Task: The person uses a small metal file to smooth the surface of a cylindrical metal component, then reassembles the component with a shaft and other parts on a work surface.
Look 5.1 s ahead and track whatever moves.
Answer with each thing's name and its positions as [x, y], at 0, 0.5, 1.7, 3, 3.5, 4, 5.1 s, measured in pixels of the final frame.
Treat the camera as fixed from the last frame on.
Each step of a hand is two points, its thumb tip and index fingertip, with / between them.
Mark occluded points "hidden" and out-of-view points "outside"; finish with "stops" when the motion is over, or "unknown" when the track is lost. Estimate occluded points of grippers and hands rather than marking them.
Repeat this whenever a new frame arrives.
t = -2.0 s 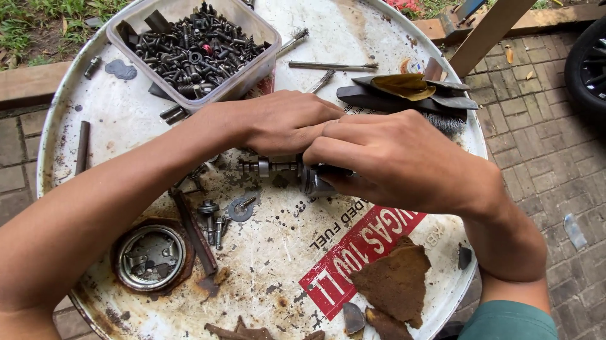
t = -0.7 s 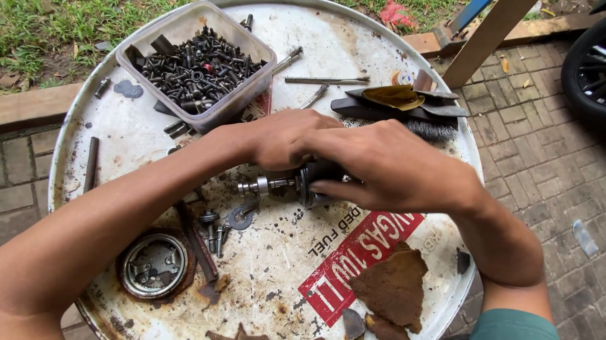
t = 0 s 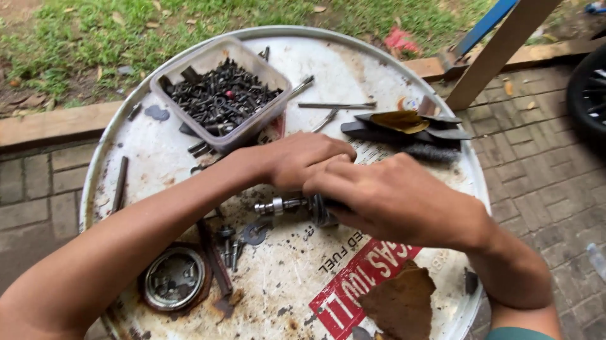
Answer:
small dark piece of sandpaper: [333, 203] [342, 201] [347, 197] [359, 204] [345, 203] [353, 205] [330, 204]
left hand: [350, 168]/[335, 177] [349, 170]/[334, 180] [349, 167]/[346, 174] [351, 168]/[338, 178] [349, 168]/[332, 175] [351, 167]/[336, 181] [339, 176]/[326, 179]
right hand: [332, 204]/[309, 188] [340, 206]/[311, 184] [337, 201]/[332, 197] [362, 212]/[337, 190] [345, 205]/[337, 192] [350, 210]/[334, 197] [323, 217]/[331, 197]

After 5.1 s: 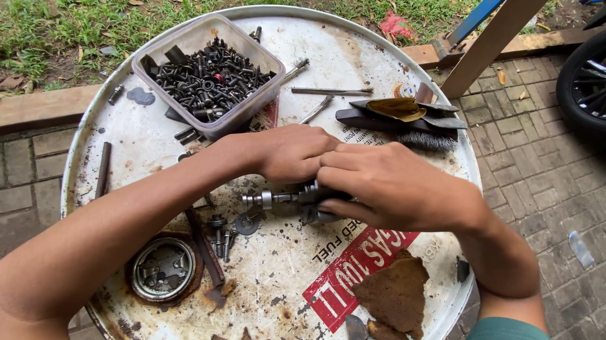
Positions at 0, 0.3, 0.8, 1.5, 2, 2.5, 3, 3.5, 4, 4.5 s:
small dark piece of sandpaper: [327, 195] [314, 194] [342, 196] [350, 194] [350, 198] [351, 203] [351, 207] [347, 207] [343, 207] [339, 206]
left hand: [336, 166]/[322, 169] [334, 169]/[322, 171] [344, 161]/[329, 171] [351, 163]/[331, 174] [351, 161]/[327, 170] [350, 162]/[328, 172] [355, 168]/[341, 170] [357, 171]/[351, 176] [337, 187]/[363, 157] [346, 187]/[373, 174]
right hand: [319, 208]/[327, 188] [311, 206]/[328, 188] [343, 201]/[334, 188] [353, 201]/[335, 189] [354, 202]/[345, 196] [331, 220]/[340, 194] [358, 210]/[353, 201] [323, 222]/[326, 213] [329, 238]/[334, 209] [345, 232]/[309, 195]

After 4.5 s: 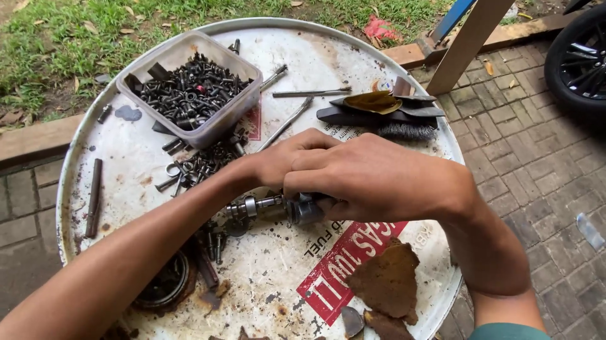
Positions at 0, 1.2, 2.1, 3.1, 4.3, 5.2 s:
small dark piece of sandpaper: [317, 196] hidden hidden [327, 189] [326, 184] [331, 192]
left hand: [325, 178]/[352, 164] [331, 175]/[352, 177] [333, 174]/[360, 169] [327, 155]/[343, 147] [334, 167]/[341, 180] [341, 153]/[355, 175]
right hand: [326, 221]/[287, 188] [329, 205]/[302, 193] [328, 202]/[299, 200] [323, 201]/[298, 194] [318, 188]/[283, 175] [321, 192]/[286, 187]

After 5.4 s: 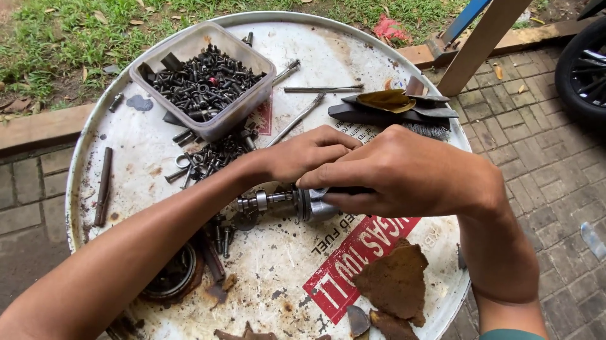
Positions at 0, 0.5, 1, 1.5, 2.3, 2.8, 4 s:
metal piston and camshaft assembly: [303, 202] [303, 200] [303, 200] [301, 199] [305, 207] [305, 204] [311, 191]
small dark piece of sandpaper: [347, 191] [340, 190] [343, 194] [341, 191] [336, 172] [333, 169] hidden
left hand: [354, 149]/[371, 165] [354, 150]/[372, 163] [340, 162]/[357, 170] [352, 154]/[372, 166] [345, 171]/[366, 149] [336, 169]/[335, 173] [315, 223]/[318, 177]
right hand: [328, 201]/[303, 186] [342, 202]/[308, 186] [338, 201]/[333, 193] [339, 197]/[335, 184] [324, 175]/[320, 163] [329, 172]/[322, 168] [345, 197]/[338, 192]

